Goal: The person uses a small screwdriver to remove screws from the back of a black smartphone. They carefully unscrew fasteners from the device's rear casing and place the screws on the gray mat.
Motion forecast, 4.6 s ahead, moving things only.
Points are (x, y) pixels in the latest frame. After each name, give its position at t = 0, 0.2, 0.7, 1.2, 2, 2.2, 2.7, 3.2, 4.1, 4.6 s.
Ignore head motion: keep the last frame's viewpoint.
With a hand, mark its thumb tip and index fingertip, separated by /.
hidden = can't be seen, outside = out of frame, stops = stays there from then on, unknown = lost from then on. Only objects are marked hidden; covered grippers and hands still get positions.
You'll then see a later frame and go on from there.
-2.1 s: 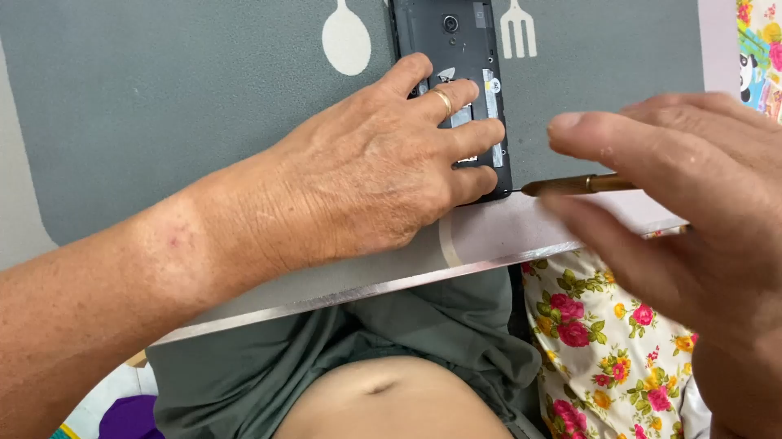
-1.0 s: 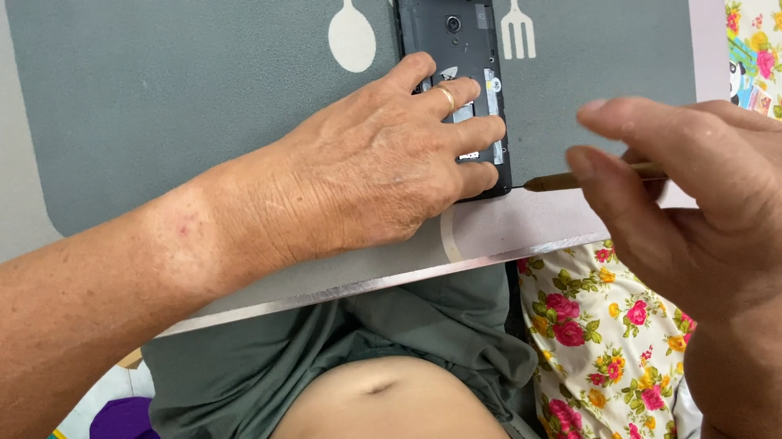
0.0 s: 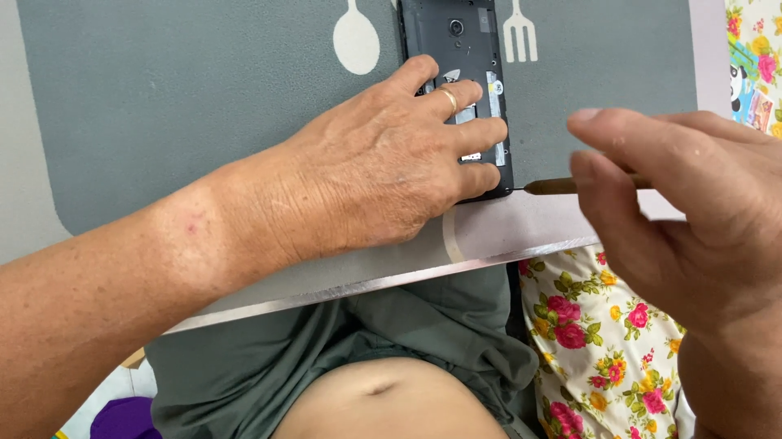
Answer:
left hand: (438, 179)/(468, 177) (443, 173)/(473, 174) (443, 176)/(477, 174) (438, 168)/(467, 171) (442, 172)/(471, 171) (440, 172)/(471, 171) (449, 171)/(483, 170) (447, 170)/(488, 167) (424, 135)/(435, 149) (420, 130)/(441, 139)
right hand: (589, 148)/(583, 119) (548, 203)/(554, 136) (596, 167)/(577, 134) (573, 171)/(614, 164) (563, 168)/(602, 114) (579, 150)/(600, 119) (583, 147)/(602, 114) (591, 187)/(571, 131) (585, 185)/(583, 154) (596, 149)/(603, 130)

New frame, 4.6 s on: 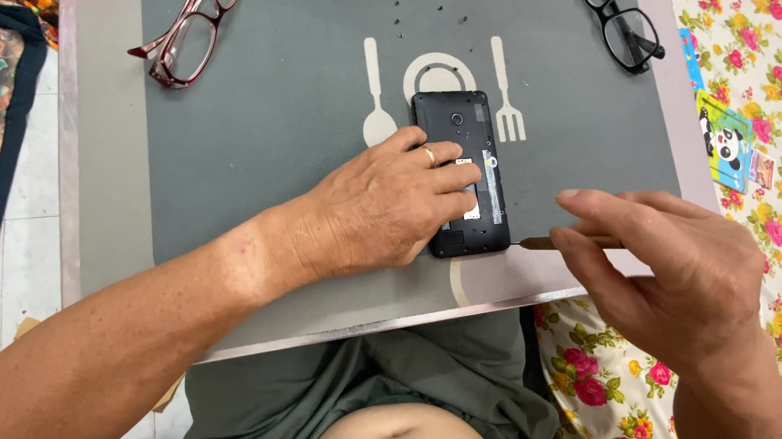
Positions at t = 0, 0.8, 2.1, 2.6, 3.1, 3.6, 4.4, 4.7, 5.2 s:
small bronze screwdriver: (577, 243) (577, 243) hidden hidden (562, 252) (567, 248) (572, 240) (575, 234) (565, 244)
left hand: (430, 200)/(447, 206) (439, 200)/(447, 208) (392, 137)/(388, 153) (393, 139)/(384, 158) (398, 143)/(384, 162) (409, 156)/(408, 162) (422, 166)/(419, 179) (426, 162)/(420, 178) (416, 156)/(443, 163)
right hand: (569, 216)/(571, 203) (554, 235)/(549, 206) unknown

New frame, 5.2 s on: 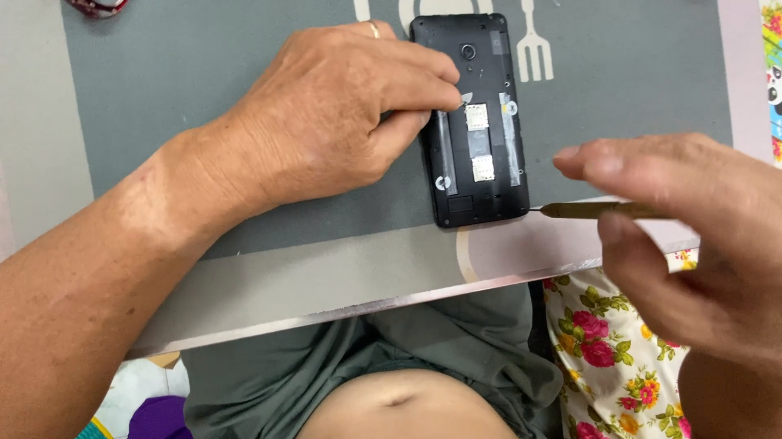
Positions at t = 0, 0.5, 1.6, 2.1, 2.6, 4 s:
small bronze screwdriver: (611, 210) (597, 223) (613, 214) stops
left hand: (422, 98)/(456, 108) (407, 93)/(453, 105) (392, 101)/(451, 107) (407, 129)/(431, 145) (399, 129)/(412, 153) (418, 152)/(451, 153)
right hand: (619, 214)/(597, 164) (614, 230)/(575, 187) (600, 214)/(599, 153) (599, 225)/(600, 150) (576, 190)/(607, 141) (593, 215)/(575, 173)

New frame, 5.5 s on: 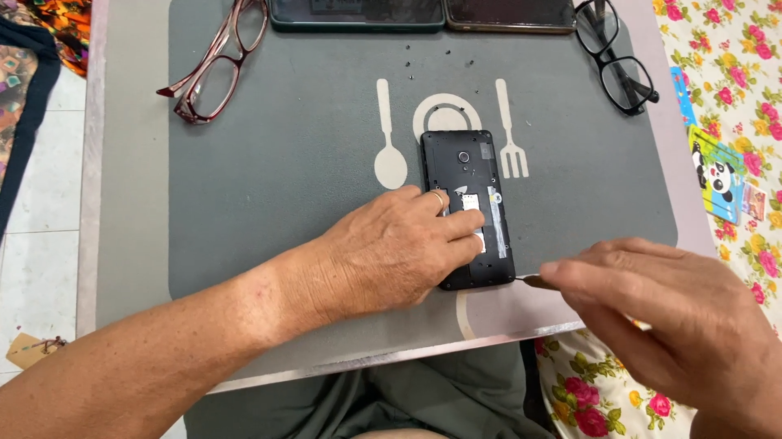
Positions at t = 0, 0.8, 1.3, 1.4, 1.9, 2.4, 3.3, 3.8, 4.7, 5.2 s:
small bronze screwdriver: (572, 285) (585, 283) (583, 284) (573, 293) (572, 292) (572, 291) (575, 289) (556, 296) (576, 287) (580, 285)
right hand: (572, 290)/(547, 271) (558, 273)/(566, 241) (583, 278)/(548, 255) (575, 290)/(538, 274) (566, 274)/(544, 265) (563, 289)/(542, 263) (563, 268)/(550, 249) (577, 294)/(530, 286) (546, 284)/(557, 249) (565, 263)/(570, 244)

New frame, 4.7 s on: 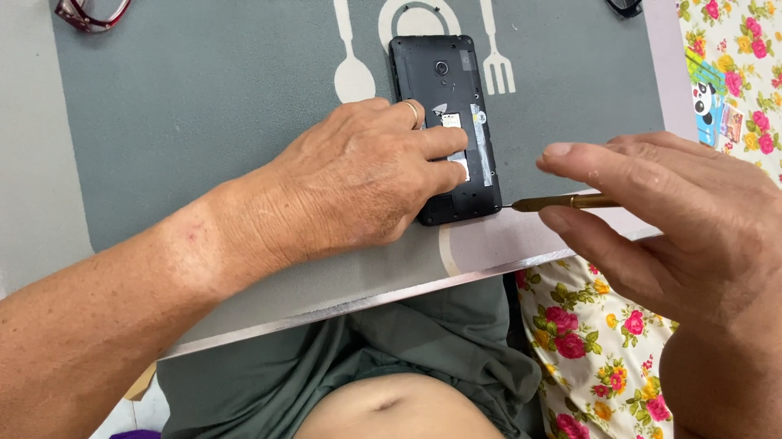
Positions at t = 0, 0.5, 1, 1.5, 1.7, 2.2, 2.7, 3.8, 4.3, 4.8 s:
small bronze screwdriver: (577, 201) (579, 200) (575, 202) (576, 199) (562, 211) (573, 204) (576, 203) (575, 210) (580, 206) (582, 208)
right hand: (542, 202)/(556, 159) (562, 179)/(570, 154) (582, 191)/(541, 169) (550, 199)/(554, 157) (582, 204)/(535, 193) (578, 187)/(543, 168) (568, 202)/(550, 164) (583, 202)/(535, 184) (588, 195)/(546, 173) (579, 193)/(551, 174)

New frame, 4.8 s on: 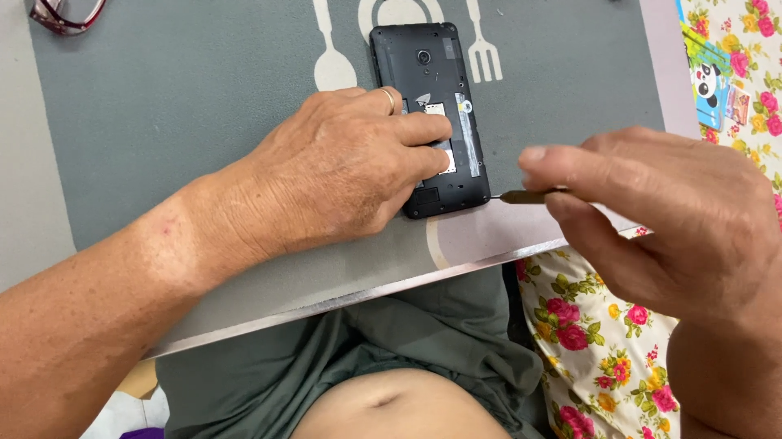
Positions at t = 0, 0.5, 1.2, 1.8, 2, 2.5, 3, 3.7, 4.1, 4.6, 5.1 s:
right hand: (562, 181)/(531, 162) (537, 186)/(543, 137) (544, 202)/(516, 177) (549, 182)/(538, 152) (535, 194)/(543, 141) (540, 178)/(544, 147) (530, 179)/(548, 142) (542, 187)/(545, 139) (538, 204)/(536, 136) (538, 196)/(540, 133) (538, 196)/(536, 138)

